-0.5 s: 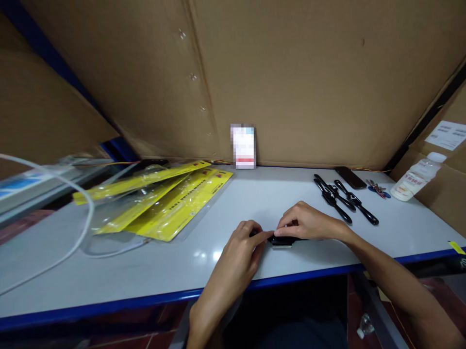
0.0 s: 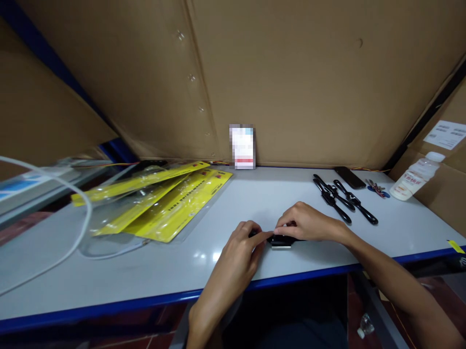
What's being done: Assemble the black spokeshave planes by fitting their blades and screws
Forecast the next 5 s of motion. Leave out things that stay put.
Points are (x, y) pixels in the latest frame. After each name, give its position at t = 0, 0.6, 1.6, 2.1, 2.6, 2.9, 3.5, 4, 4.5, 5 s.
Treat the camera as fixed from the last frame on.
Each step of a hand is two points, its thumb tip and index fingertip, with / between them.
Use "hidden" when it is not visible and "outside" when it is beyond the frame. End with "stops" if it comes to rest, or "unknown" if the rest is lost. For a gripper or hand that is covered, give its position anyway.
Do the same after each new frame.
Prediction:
right hand: (275, 232)/(279, 239) (277, 231)/(283, 234) (293, 250)/(295, 237) (280, 239)/(280, 234) (281, 240)/(280, 237) (278, 234)/(290, 239) (276, 233)/(284, 235) (277, 235)/(285, 238) (278, 235)/(288, 239) (283, 240)/(277, 235)

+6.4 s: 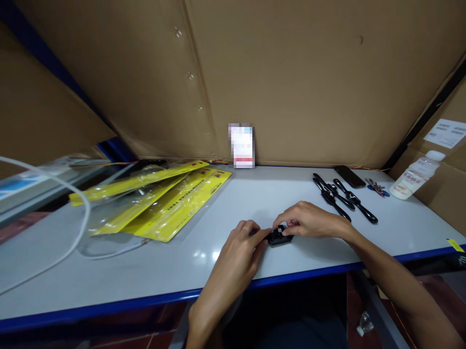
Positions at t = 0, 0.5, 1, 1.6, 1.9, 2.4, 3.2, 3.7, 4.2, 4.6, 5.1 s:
black spokeshave plane: (280, 237) (280, 236) (279, 234) (281, 211) (282, 210) (282, 210) (282, 207) (279, 209) (276, 200) (271, 199) (264, 188)
black spokeshave plane: (352, 198) (352, 198) (352, 198) (352, 198) (352, 198) (352, 198) (352, 198) (352, 198) (354, 198) (346, 197) (352, 183)
left hand: (262, 238)/(277, 228) (266, 238)/(276, 229) (267, 239)/(274, 228) (268, 240)/(274, 226) (269, 240)/(274, 228) (269, 240)/(273, 226) (285, 240)/(293, 222) (369, 307)/(365, 294) (286, 215)/(295, 208) (279, 211)/(286, 205) (272, 194)/(279, 187)
right hand: (283, 234)/(272, 234) (282, 235)/(276, 233) (281, 232)/(275, 230) (302, 200)/(305, 190) (320, 196)/(320, 191) (331, 197)/(329, 190) (327, 195)/(323, 192) (325, 194)/(320, 193) (349, 197)/(350, 195) (341, 200)/(342, 190) (345, 184)/(349, 176)

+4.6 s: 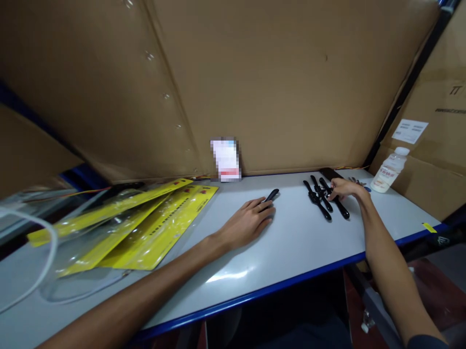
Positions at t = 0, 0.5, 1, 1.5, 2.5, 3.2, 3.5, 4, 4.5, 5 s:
black spokeshave plane: (261, 207) (253, 198) stops
black spokeshave plane: (332, 196) (336, 182) (292, 207) (299, 201) (299, 210) stops
left hand: (270, 218)/(276, 212) (261, 202)/(267, 195) (290, 214)/(285, 211) (297, 202)/(297, 203) (296, 208)/(289, 213) (293, 208)/(295, 209) (297, 208)/(296, 210) (296, 209)/(299, 210) (297, 210)/(303, 212) (297, 209)/(296, 211)
right hand: (329, 199)/(329, 190) (330, 184)/(333, 176) (293, 211)/(288, 202) (292, 194)/(300, 199) (286, 197)/(290, 200) (289, 197)/(294, 199) stops

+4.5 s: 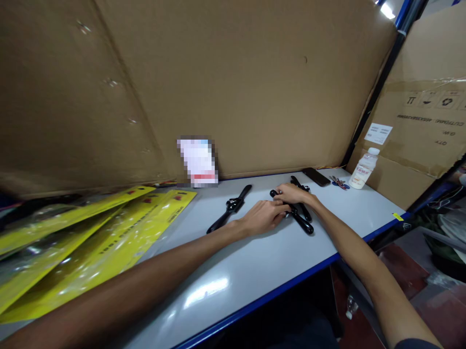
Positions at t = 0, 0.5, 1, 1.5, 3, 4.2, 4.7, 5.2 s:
left hand: (284, 213)/(289, 214) (283, 211)/(282, 213) (285, 211)/(283, 214) (281, 211)/(285, 209) (281, 206)/(280, 210) unknown

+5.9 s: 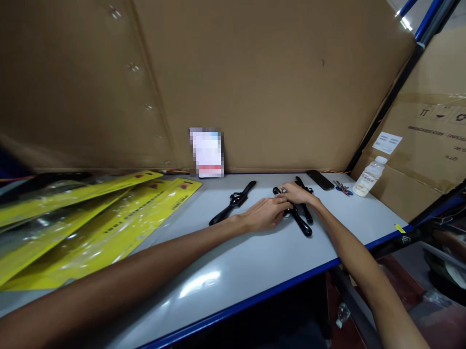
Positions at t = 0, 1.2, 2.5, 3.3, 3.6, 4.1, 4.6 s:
black spokeshave plane: (237, 199) (237, 199) (242, 210) (252, 215) (253, 218) stops
left hand: (281, 212)/(292, 212) (282, 208)/(278, 213) (236, 207)/(237, 208) (244, 217)/(242, 218) (242, 221)/(242, 222) (245, 223)/(238, 232) (247, 219)/(240, 227)
right hand: (279, 197)/(283, 200) (277, 196)/(282, 200) (272, 189)/(277, 195) (258, 226)/(269, 221) (262, 227)/(273, 221) (265, 228)/(279, 223) (263, 227)/(278, 222)

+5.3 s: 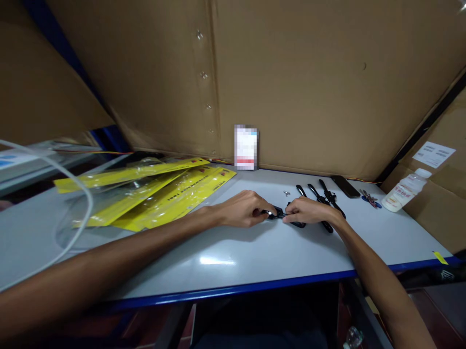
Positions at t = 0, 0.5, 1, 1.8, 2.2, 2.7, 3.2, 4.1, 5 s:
left hand: (269, 215)/(276, 217) (269, 216)/(268, 217) (270, 218)/(269, 220) (270, 211)/(272, 210) (271, 211)/(267, 211) (272, 212)/(268, 211) (271, 204)/(261, 215) (273, 206)/(266, 211) (267, 212)/(268, 214)

